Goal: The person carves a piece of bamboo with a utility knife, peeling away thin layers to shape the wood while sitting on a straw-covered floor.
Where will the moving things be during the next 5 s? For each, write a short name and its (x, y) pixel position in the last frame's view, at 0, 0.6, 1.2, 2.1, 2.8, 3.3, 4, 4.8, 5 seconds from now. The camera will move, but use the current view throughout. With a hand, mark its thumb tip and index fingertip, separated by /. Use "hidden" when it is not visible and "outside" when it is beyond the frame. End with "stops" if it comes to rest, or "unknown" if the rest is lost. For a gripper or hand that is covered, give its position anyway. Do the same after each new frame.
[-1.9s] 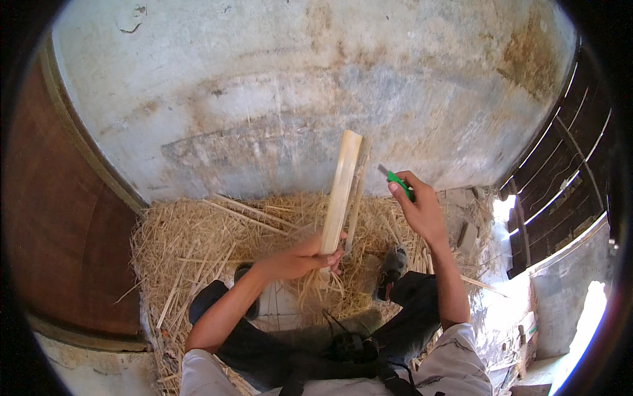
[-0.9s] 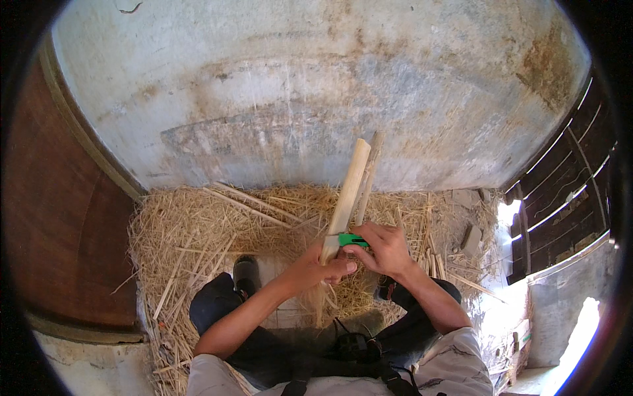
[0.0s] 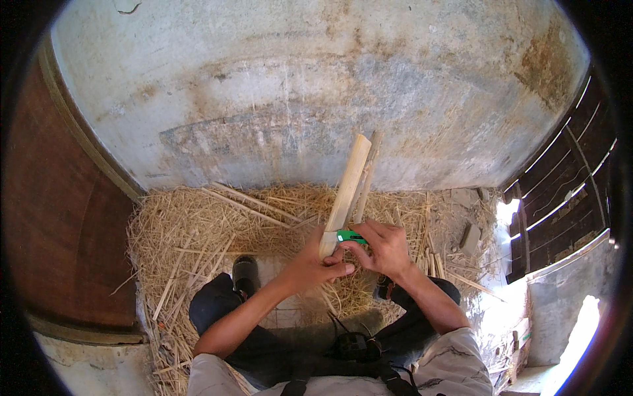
split bamboo piece: (340, 210) (349, 223) (340, 227) (345, 225) (341, 223) (329, 230) (335, 230) stops
green utility knife: (349, 237) (380, 200) (432, 172) (383, 210) (406, 208) (405, 203) (354, 225) (376, 199) (387, 185)
left hand: (354, 267)/(344, 234) (353, 278)/(343, 246) (342, 265)/(340, 244) (340, 247)/(342, 248) (326, 229)/(327, 255) (316, 227)/(333, 254) (331, 239)/(340, 253) (334, 242)/(338, 257) (337, 251)/(338, 263)
right hand: (345, 244)/(353, 232) (372, 205)/(381, 198) (431, 174)/(432, 177) (362, 210)/(366, 206) (388, 198)/(386, 194) (392, 210)/(401, 205) (349, 233)/(358, 220) (371, 204)/(380, 195) (395, 186)/(403, 181)

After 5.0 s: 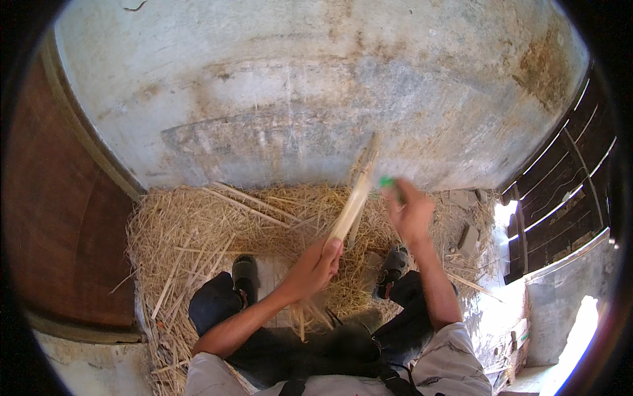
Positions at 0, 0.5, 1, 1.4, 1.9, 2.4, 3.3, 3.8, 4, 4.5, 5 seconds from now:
split bamboo piece: (340, 229) (336, 228) (334, 225) (337, 231) (344, 235) (338, 235) (353, 258) (339, 231) (341, 230) (340, 234) (346, 239)
green utility knife: (387, 184) (381, 206) (349, 229) (377, 196) (403, 181) (368, 207) (385, 203) (395, 201) (391, 205) (381, 213) (397, 204)
left hand: (338, 248)/(339, 260) (329, 242)/(336, 260) (331, 244)/(336, 251) (332, 246)/(333, 265) (336, 249)/(340, 267) (332, 246)/(333, 267) (342, 264)/(332, 278) (333, 240)/(329, 261) (334, 242)/(332, 261) (334, 245)/(332, 263) (336, 247)/(340, 270)
right hand: (395, 185)/(402, 180) (376, 210)/(381, 202) (347, 236)/(355, 225) (369, 204)/(377, 194) (401, 184)/(402, 184) (363, 212)/(371, 203) (413, 175)/(417, 174) (372, 205)/(374, 183) (372, 203)/(373, 188) (381, 208)/(375, 196) (377, 197)/(380, 194)

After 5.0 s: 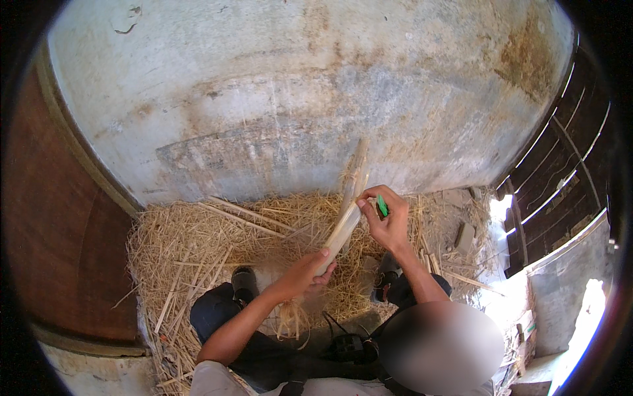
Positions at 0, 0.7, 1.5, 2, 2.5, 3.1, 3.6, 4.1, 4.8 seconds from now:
split bamboo piece: (335, 243) (331, 243) (331, 243) (331, 243) (329, 243) (335, 242) (339, 237) (339, 227) (334, 234)
green utility knife: (382, 206) (433, 175) (365, 217) (396, 192) (391, 196) (385, 216) (376, 219) (352, 235) (359, 222)
left hand: (327, 250)/(333, 273) (321, 252)/(326, 273) (324, 253)/(324, 274) (324, 253)/(323, 275) (321, 248)/(337, 264) (329, 249)/(338, 260) (338, 245)/(342, 251) (332, 242)/(338, 245) (332, 243)/(334, 252)
right hand: (363, 201)/(365, 197) (409, 172)/(407, 165) (360, 217)/(362, 206) (371, 197)/(370, 202) (381, 201)/(392, 206) (360, 213)/(361, 202) (366, 226)/(370, 214) (347, 243)/(355, 230) (356, 226)/(364, 214)

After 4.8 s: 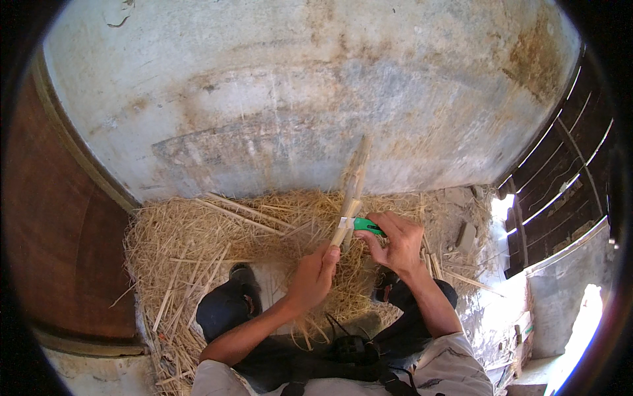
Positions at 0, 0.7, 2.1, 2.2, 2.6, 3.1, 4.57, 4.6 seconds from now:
split bamboo piece: (337, 238) (336, 240) (330, 233) (326, 228) (322, 232) (338, 236) (325, 238) (325, 238)
green utility knife: (364, 226) (371, 217) (360, 214) (355, 218) (367, 222) (381, 219) (371, 218) (371, 220)
left hand: (334, 248)/(337, 256) (333, 244)/(340, 258) (325, 233)/(331, 258) (324, 234)/(324, 251) (328, 239)/(311, 239) (334, 244)/(329, 261) (331, 244)/(334, 245) (331, 244)/(335, 245)
right hand: (360, 231)/(369, 218) (362, 224)/(369, 214) (350, 221)/(353, 215) (350, 230)/(353, 225) (355, 223)/(357, 209) (358, 223)/(358, 219) (359, 221)/(361, 209) (358, 224)/(361, 212)

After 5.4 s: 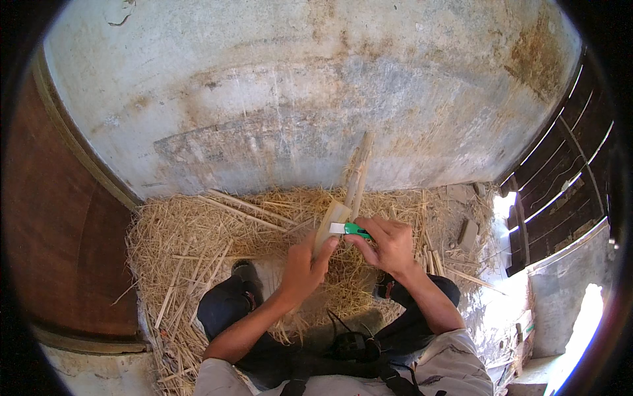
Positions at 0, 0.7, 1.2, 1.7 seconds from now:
green utility knife: (353, 230) (358, 223) (397, 195) (346, 228)
right hand: (349, 238)/(358, 225) (353, 230)/(362, 216) (394, 198)/(397, 191) (340, 237)/(348, 224)

